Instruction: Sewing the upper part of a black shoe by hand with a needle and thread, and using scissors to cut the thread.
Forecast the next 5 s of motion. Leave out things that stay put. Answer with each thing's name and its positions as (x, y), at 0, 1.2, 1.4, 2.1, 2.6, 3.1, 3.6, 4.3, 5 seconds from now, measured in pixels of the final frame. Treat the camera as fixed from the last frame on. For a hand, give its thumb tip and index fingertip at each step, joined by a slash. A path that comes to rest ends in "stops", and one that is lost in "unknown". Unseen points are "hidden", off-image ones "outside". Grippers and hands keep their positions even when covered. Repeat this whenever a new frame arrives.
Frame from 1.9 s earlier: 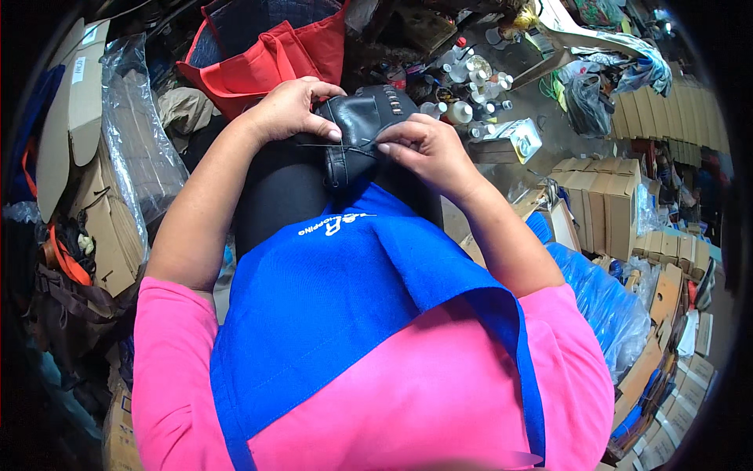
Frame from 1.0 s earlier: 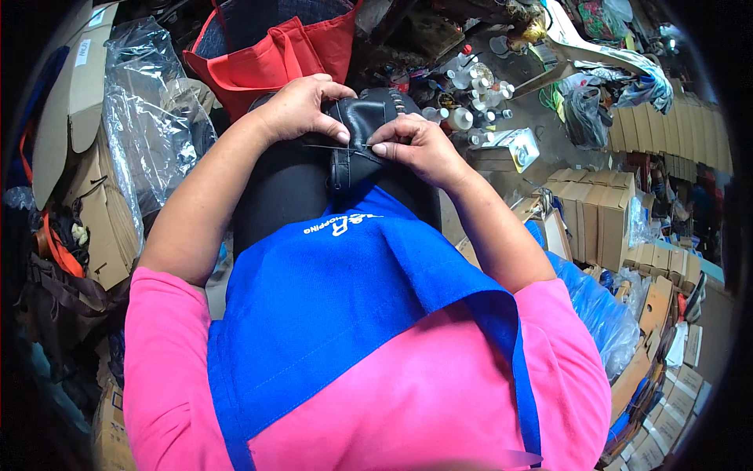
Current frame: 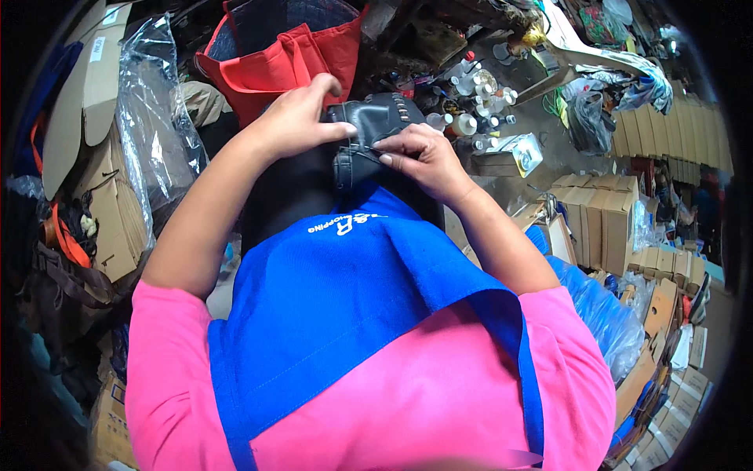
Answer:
sewing needle: (364, 147) (352, 149) (350, 145) (341, 147) (345, 144) (285, 130) (210, 119) hidden hidden
sewing needle: hidden (341, 149) (339, 145) (355, 148) (355, 144) (383, 122) (417, 98) (381, 154) (369, 143)
black thread: (356, 154) (352, 155) (350, 152) (350, 154) (349, 151) (347, 158) (338, 148) (349, 156) (354, 154)
left hand: (334, 129)/(332, 109) (309, 155)/(331, 144) (312, 152)/(330, 140) (331, 156)/(335, 141) (332, 144)/(325, 136) (315, 162)/(324, 159) (185, 103)/(198, 111) (320, 138)/(329, 101) (336, 138)/(347, 103)
right hand: (384, 162)/(381, 150) (382, 156)/(366, 147) (379, 155)/(365, 145) (366, 163)/(360, 148) (365, 147)/(367, 140) (372, 158)/(372, 156) (445, 74)/(421, 80) (396, 163)/(391, 154) (383, 145)/(379, 137)

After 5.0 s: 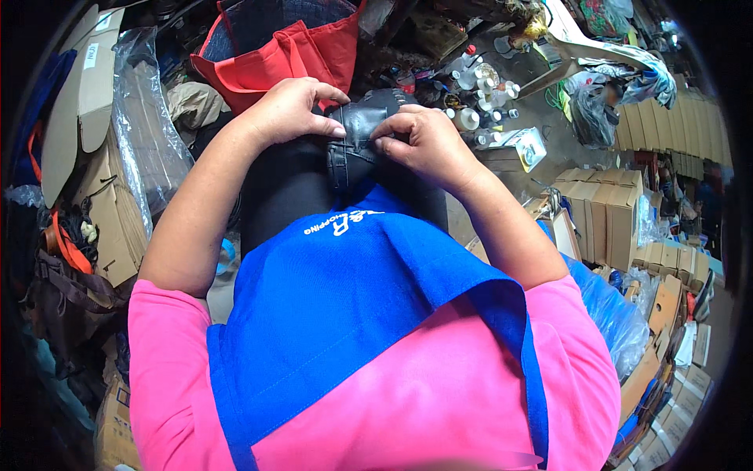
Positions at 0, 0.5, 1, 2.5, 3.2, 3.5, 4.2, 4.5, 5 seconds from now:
sewing needle: hidden hidden (327, 127) (353, 141) (423, 104) (454, 90) (377, 103) (391, 122) (380, 148)
sewing needle: (369, 140) (363, 142) (350, 145) (342, 142) (221, 130) (169, 130) hidden hidden hidden
black thread: (354, 152) (356, 153) (354, 156) (350, 155) (343, 142) (328, 139) (342, 143) (360, 157) (367, 164)
left hand: (336, 136)/(346, 100) (341, 136)/(347, 100) (310, 137)/(325, 122) (335, 152)/(332, 142) (282, 148)/(289, 144) (140, 137)/(148, 140) (316, 123)/(315, 86) (337, 145)/(349, 99) (349, 145)/(360, 110)
right hand: (383, 143)/(379, 135) (377, 146)/(373, 139) (382, 155)/(367, 143) (361, 149)/(360, 138) (393, 137)/(386, 133) (455, 88)/(451, 90) (380, 122)/(378, 101) (398, 148)/(397, 125) (399, 158)/(394, 148)

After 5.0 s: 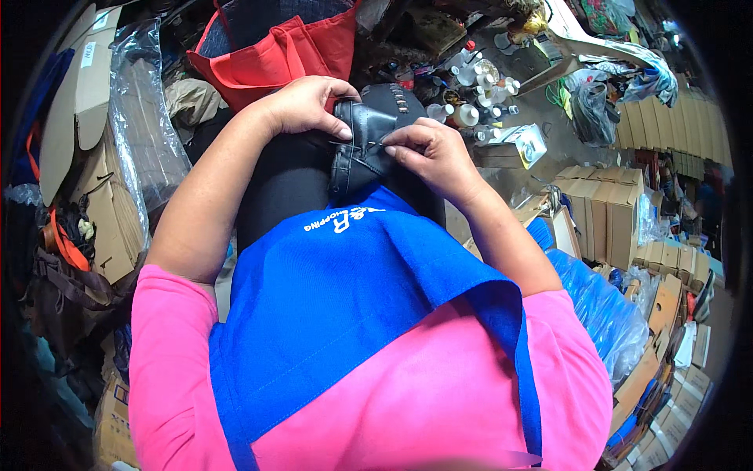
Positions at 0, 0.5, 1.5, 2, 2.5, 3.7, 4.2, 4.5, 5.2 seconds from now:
black leather shoe upper: (361, 150) (359, 149) (351, 150) (349, 148) (349, 147) (346, 146) (351, 146) stops
sewing needle: (375, 144) (368, 144) (347, 144) (352, 142) (347, 137) hidden (216, 162) (221, 112) hidden
sewing needle: hidden hidden (330, 144) (337, 145) (336, 139) hidden (412, 131) (465, 92) (376, 108)
black thread: (362, 159) (360, 158) (351, 160) (349, 160) (349, 156) (347, 144) (333, 143) (334, 139) (351, 143)
left hand: (344, 140)/(356, 105) (346, 139)/(356, 102) (312, 144)/(321, 138) (304, 151)/(324, 139) (315, 140)/(326, 133) (318, 145)/(325, 137) (200, 169)/(199, 166) (155, 121)/(165, 123) (326, 136)/(347, 96)
right hand: (395, 153)/(389, 143) (384, 149)/(380, 141) (377, 150)/(363, 145) (377, 150)/(363, 137) (374, 147)/(361, 134) (372, 146)/(369, 140) (430, 138)/(429, 133) (487, 86)/(474, 86) (377, 131)/(382, 105)

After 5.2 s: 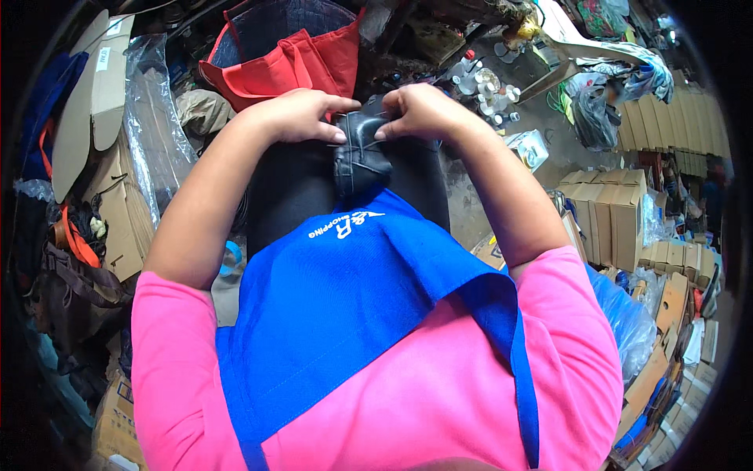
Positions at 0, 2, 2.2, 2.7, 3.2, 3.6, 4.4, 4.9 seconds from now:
sewing needle: hidden hidden (337, 143) (346, 146) (359, 140) (372, 137) (374, 124) (376, 116)
sewing needle: (381, 115) (357, 145) (356, 145) (357, 145) (345, 141) (334, 145) hidden hidden
black thread: (358, 148) (360, 165) (359, 166) (358, 164) (356, 159) (352, 150) (336, 139) (359, 146)
left hand: (333, 141)/(353, 103) (329, 129)/(345, 110) (320, 145)/(331, 135) (323, 148)/(336, 142) (336, 150)/(340, 138) (320, 149)/(317, 143) (195, 96)/(206, 104) (332, 134)/(352, 100)
right hand: (382, 137)/(387, 113) (382, 157)/(377, 148) (399, 153)/(371, 145) (381, 153)/(368, 143) (363, 148)/(361, 134) (383, 140)/(386, 136) (452, 64)/(437, 73) (380, 133)/(380, 119)

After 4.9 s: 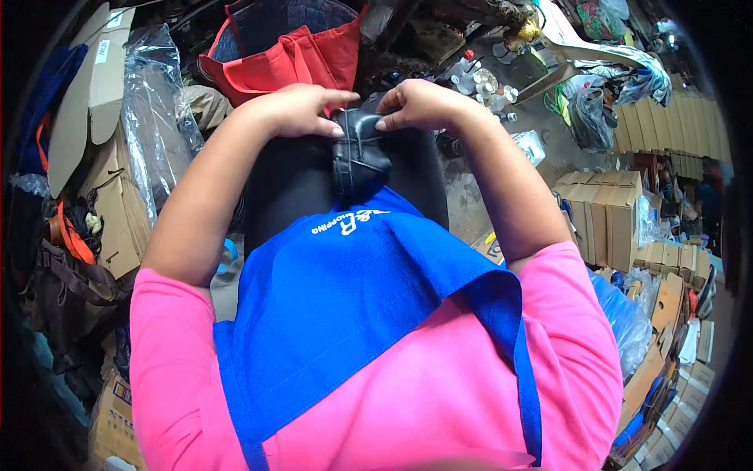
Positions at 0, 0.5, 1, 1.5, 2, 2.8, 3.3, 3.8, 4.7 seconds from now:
sewing needle: (376, 114) (397, 153) (378, 152) (374, 152) (372, 153) (356, 156) (357, 154) (360, 152) (345, 145)
sewing needle: hidden hidden hidden hidden hidden (341, 156) (347, 156) (351, 155) (353, 143)
black thread: (359, 144) (376, 158) (369, 176) (368, 176) (368, 175) (359, 177) (359, 177) (359, 175) (352, 166)
left hand: (333, 131)/(353, 98) (348, 149)/(362, 118) (350, 147)/(363, 114) (350, 150)/(362, 116) (351, 149)/(363, 115) (320, 158)/(329, 148) (325, 159)/(336, 151) (329, 162)/(342, 154) (340, 150)/(335, 141)
right hand: (381, 131)/(381, 117) (415, 161)/(408, 152) (397, 161)/(390, 151) (393, 160)/(387, 151) (389, 157)/(385, 149) (387, 161)/(371, 154) (389, 157)/(369, 152) (386, 158)/(370, 151) (359, 144)/(363, 137)

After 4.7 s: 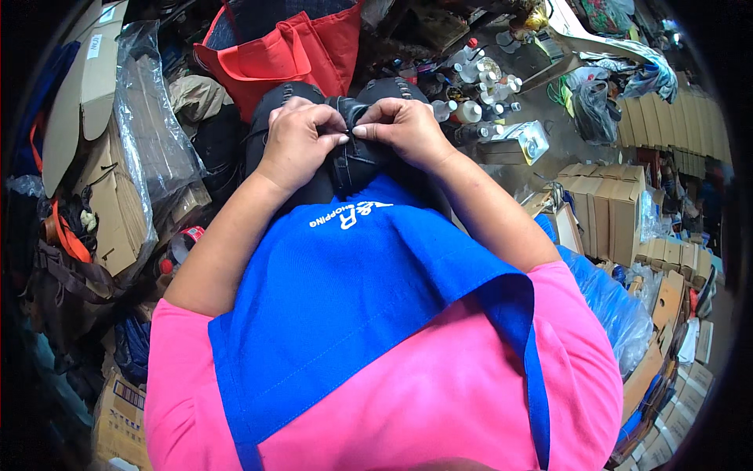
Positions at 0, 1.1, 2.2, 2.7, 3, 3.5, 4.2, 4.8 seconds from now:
black leather shoe upper: (352, 146) (361, 145) (362, 148) (370, 150) (370, 150) (370, 151) (365, 151) (362, 149)
sewing needle: (346, 134) (284, 99) hidden hidden hidden hidden hidden (347, 146)
sewing needle: (354, 132) hidden (383, 116) (400, 110) (389, 138) (381, 142) (362, 145) (359, 145)
black thread: (353, 155) (353, 136) (364, 142) (378, 147) (380, 150) (377, 161) (366, 165) (363, 165)
left hand: (341, 139)/(335, 130) (251, 79)/(271, 89) (335, 131)/(358, 99) (357, 130)/(365, 99) (356, 136)/(364, 109) (355, 136)/(364, 104) (326, 137)/(344, 107) (330, 149)/(340, 141)
right hand: (360, 133)/(364, 126) (412, 61)/(400, 75) (391, 127)/(381, 115) (415, 124)/(405, 109) (407, 148)/(403, 140) (399, 151)/(394, 143) (393, 157)/(380, 146) (397, 147)/(376, 139)

